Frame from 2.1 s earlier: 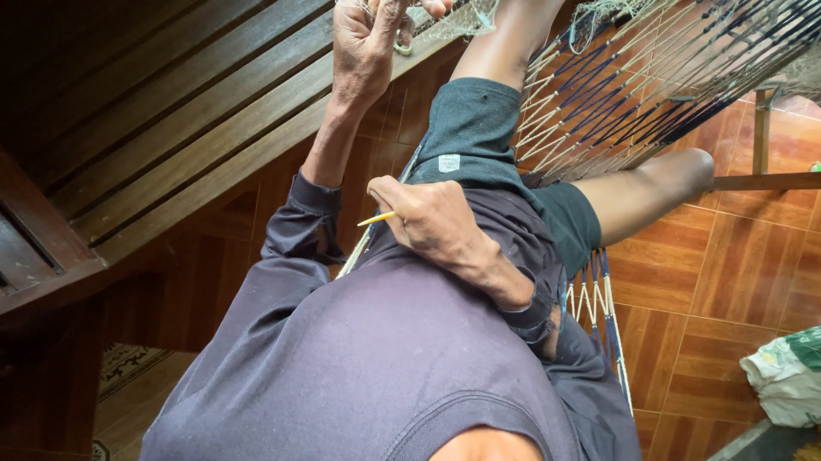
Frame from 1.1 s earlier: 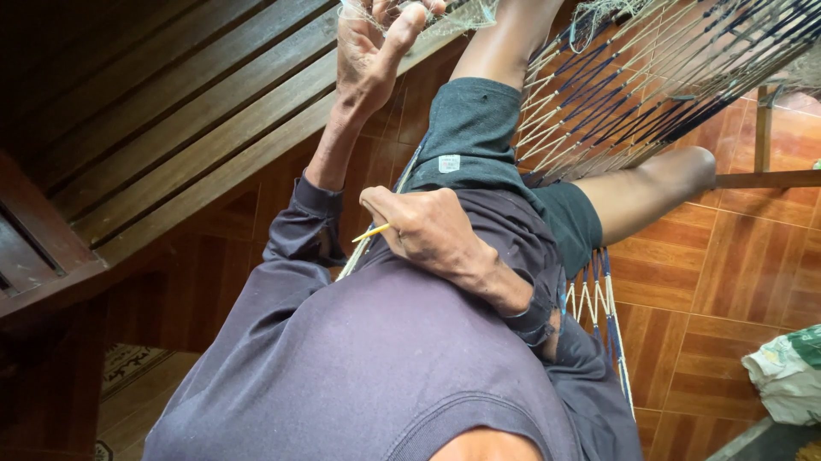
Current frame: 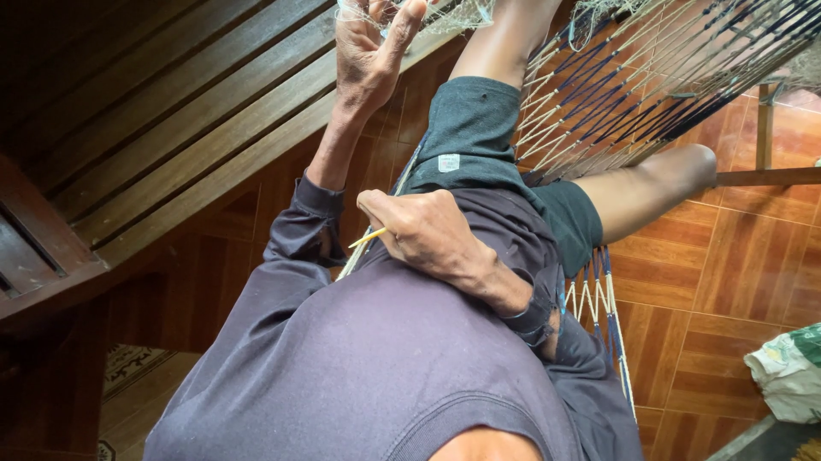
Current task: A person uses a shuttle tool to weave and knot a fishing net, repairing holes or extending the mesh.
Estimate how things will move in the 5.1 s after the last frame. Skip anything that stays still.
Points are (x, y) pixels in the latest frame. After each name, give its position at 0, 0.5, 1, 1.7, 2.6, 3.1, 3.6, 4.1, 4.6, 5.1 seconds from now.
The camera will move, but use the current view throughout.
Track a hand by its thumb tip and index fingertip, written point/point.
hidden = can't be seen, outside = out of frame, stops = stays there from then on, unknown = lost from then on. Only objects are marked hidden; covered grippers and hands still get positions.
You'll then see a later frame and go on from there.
yellow netting shuttle: (373, 236) (378, 231) (374, 239) (375, 231) (364, 247) (490, 12) (478, 24) (471, 32) (563, 110) (427, 66)
pale green fishing net: (459, 15) (456, 14) (457, 11) (524, 19) outside outside outside (441, 9) (467, 2) outside
left hand: (418, 6)/outside (413, 6)/(403, 11) outside (434, 28)/(421, 0) outside outside (414, 6)/(401, 21) outside/(394, 18) outside/(395, 26) outside/(383, 17)
right hand: (381, 212)/(381, 217) (384, 204)/(380, 211) (381, 209)/(374, 215) (389, 197)/(383, 208) (383, 200)/(373, 217) (486, 60)/(443, 75) (609, 19)/outside (511, 51)/(489, 36) (566, 118)/(537, 108) (424, 69)/(411, 53)

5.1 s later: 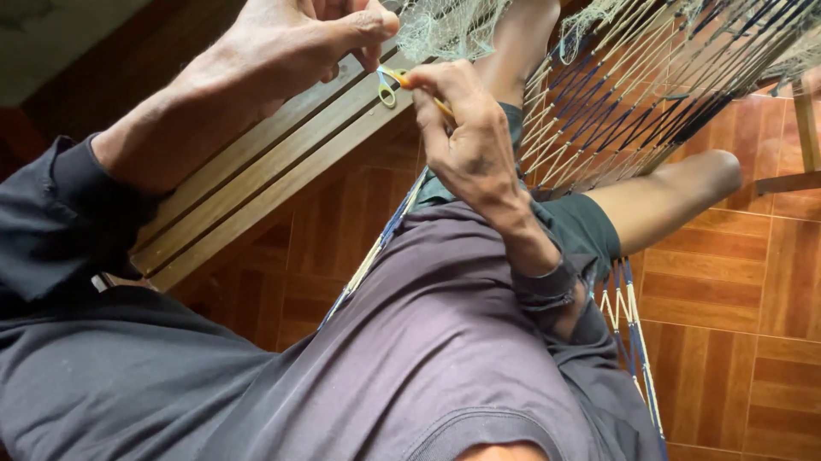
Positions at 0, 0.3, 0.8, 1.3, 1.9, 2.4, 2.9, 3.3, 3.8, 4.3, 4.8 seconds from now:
yellow netting shuttle: (421, 92) (412, 56) (426, 54) (426, 59) (425, 46) (469, 65) (544, 75) (459, 159) (427, 192) (407, 194) (399, 207)
pale green fishing net: (452, 26) (448, 25) (458, 16) (461, 12) (477, 2) (477, 35) (455, 36) (456, 42) (461, 43) (457, 39) (472, 47)
left hand: (401, 22)/(379, 56) (403, 26)/(379, 55) (400, 21)/(390, 49) (400, 18)/(391, 47) (410, 41)/(404, 64) (431, 47)/(412, 77) (411, 23)/(398, 71) (402, 19)/(383, 66) (361, 49)/(389, 56) (419, 41)/(418, 78) (419, 18)/(416, 70)
right hand: (418, 94)/(405, 83) (428, 78)/(414, 53) (435, 74)/(430, 48) (435, 77)/(437, 59) (418, 63)/(424, 5) (476, 82)/(476, 56) (537, 98)/(526, 84) (431, 159)/(418, 153) (417, 190)/(404, 186) (413, 194)/(399, 183) (414, 204)/(398, 192)

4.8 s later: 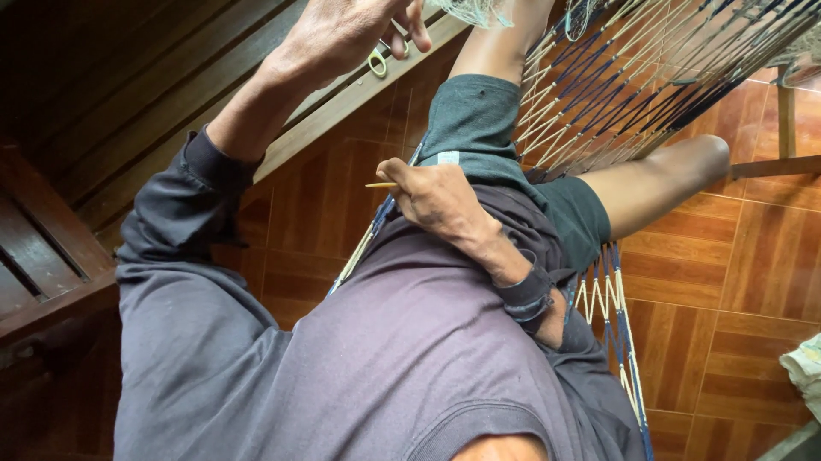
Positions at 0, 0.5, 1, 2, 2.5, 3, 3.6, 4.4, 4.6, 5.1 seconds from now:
yellow netting shuttle: (386, 186) (385, 190) (387, 187) (404, 201) (500, 137) (482, 99) (503, 109) (546, 141) (540, 160) (561, 149)
pale green fishing net: (477, 12) (459, 7) (484, 15) outside outside outside outside (539, 16) (541, 13) (522, 8)
left hand: outside/(411, 35) outside/(412, 18) outside/(446, 6) (461, 40)/(468, 44) (424, 44)/(431, 72) (342, 57)/(372, 65) (388, 14)/(401, 38) (401, 37)/(440, 78) (415, 60)/(447, 106) outside/(357, 4)
right hand: (402, 183)/(386, 170) (402, 190)/(388, 182) (398, 188)/(384, 182) (401, 202)/(389, 196) (472, 122)/(454, 118) (448, 85)/(434, 83) (475, 88)/(463, 78) (533, 113)/(499, 105) (515, 142)/(490, 102) (526, 114)/(506, 110)

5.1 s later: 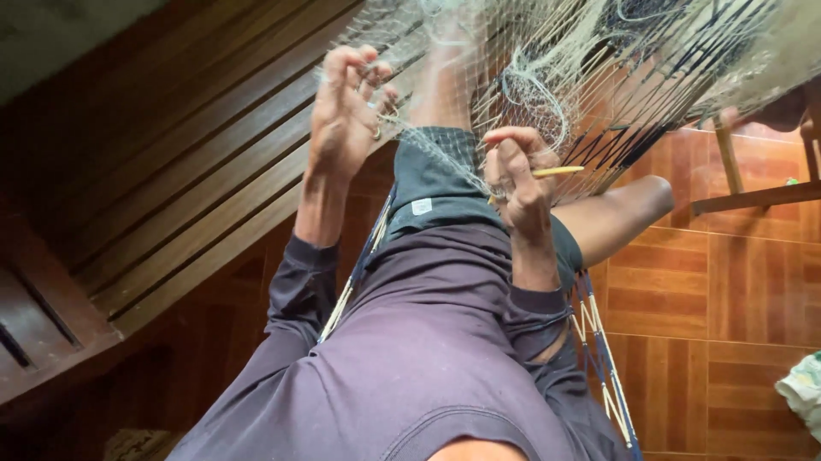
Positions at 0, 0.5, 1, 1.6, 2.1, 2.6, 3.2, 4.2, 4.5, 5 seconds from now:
yellow netting shuttle: (539, 173) (535, 155) (517, 153) (445, 231) (401, 280) (359, 266) (353, 264) (465, 184) (451, 161) (489, 150)
pale green fishing net: (494, 64) (466, 80) (440, 72) (412, 50) (456, 72) (409, 64) (435, 65) (433, 59) (436, 56) (458, 75)
left hand: (341, 61)/(360, 66) (350, 78)/(369, 70) (296, 90)/(315, 89) (308, 96)/(329, 103) (375, 109)/(354, 110) (397, 110)/(371, 112) (390, 102)/(370, 115) (348, 94)/(389, 103) (356, 90)/(364, 106) (320, 73)/(328, 76)
right hand: (506, 145)/(488, 144) (509, 123)/(495, 122) (510, 128)/(478, 109) (418, 199)/(404, 198) (345, 239)/(332, 223) (332, 228)/(317, 211) (333, 226)/(320, 219) (424, 164)/(426, 174) (468, 110)/(412, 111) (464, 122)/(456, 116)

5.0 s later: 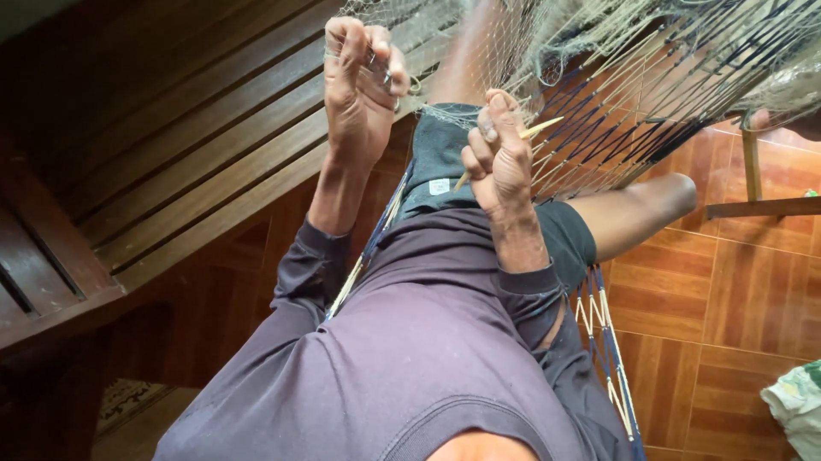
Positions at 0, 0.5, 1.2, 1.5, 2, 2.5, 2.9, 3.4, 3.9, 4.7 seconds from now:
yellow netting shuttle: (521, 136) (535, 133) (531, 131) (531, 131) (488, 156) (416, 225) (391, 219) (392, 217) (414, 207) (413, 196)
pale green fishing net: (500, 51) (506, 53) (493, 57) (496, 58) (475, 38) (421, 32) (470, 45) (423, 34) (480, 41) (463, 30)
left hand: (355, 36)/(363, 40) (391, 53)/(392, 68) (368, 50)/(382, 69) (397, 55)/(376, 68) (347, 35)/(393, 60) (370, 51)/(363, 63) (416, 76)/(366, 78) (410, 61)/(419, 55) (391, 50)/(367, 80) (393, 59)/(367, 91)
right hand: (498, 103)/(489, 96) (513, 97)/(505, 94) (509, 97)/(498, 98) (506, 99)/(495, 101) (449, 135)/(431, 139) (376, 189)/(360, 169) (380, 182)/(362, 167) (389, 184)/(373, 176) (397, 173)/(387, 165) (403, 169)/(393, 164)

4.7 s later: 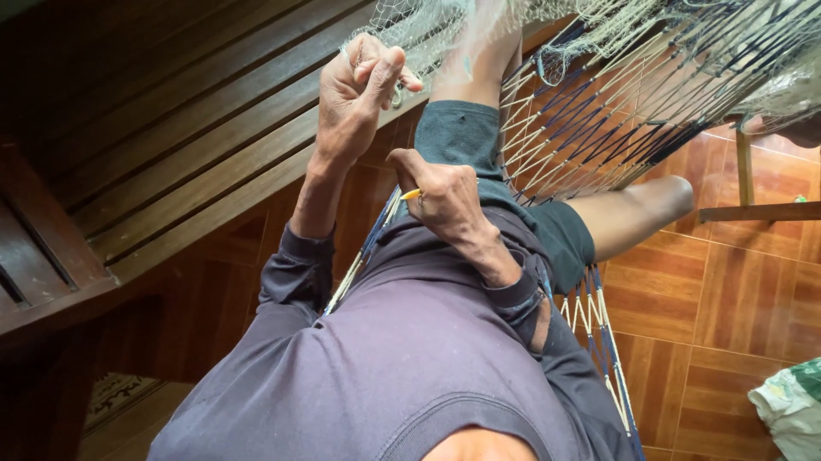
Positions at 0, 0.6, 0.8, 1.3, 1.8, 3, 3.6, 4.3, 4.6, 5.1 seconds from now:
yellow netting shuttle: (413, 193) (410, 194) (417, 191) (508, 135) (513, 200) (434, 102) (430, 98) (437, 106) (418, 104) (440, 151)
pale green fishing net: (468, 28) (469, 26) (456, 23) (476, 30) (456, 23) (453, 31) (473, 37) (490, 41) (489, 43) (469, 37)
left hand: (398, 55)/(371, 86) (400, 60)/(383, 97) (394, 56)/(379, 91) (378, 49)/(382, 81) (386, 51)/(384, 80) (386, 54)/(390, 91) (388, 56)/(393, 95) (400, 73)/(409, 117) (403, 85)/(407, 120) (401, 75)/(411, 113)
right hand: (404, 167)/(394, 161) (416, 183)/(393, 164) (413, 169)/(395, 154) (503, 152)/(488, 123) (498, 200)/(480, 170) (449, 125)/(445, 107) (449, 111)/(442, 95) (432, 116)/(451, 84) (424, 111)/(431, 86) (435, 160)/(435, 149)

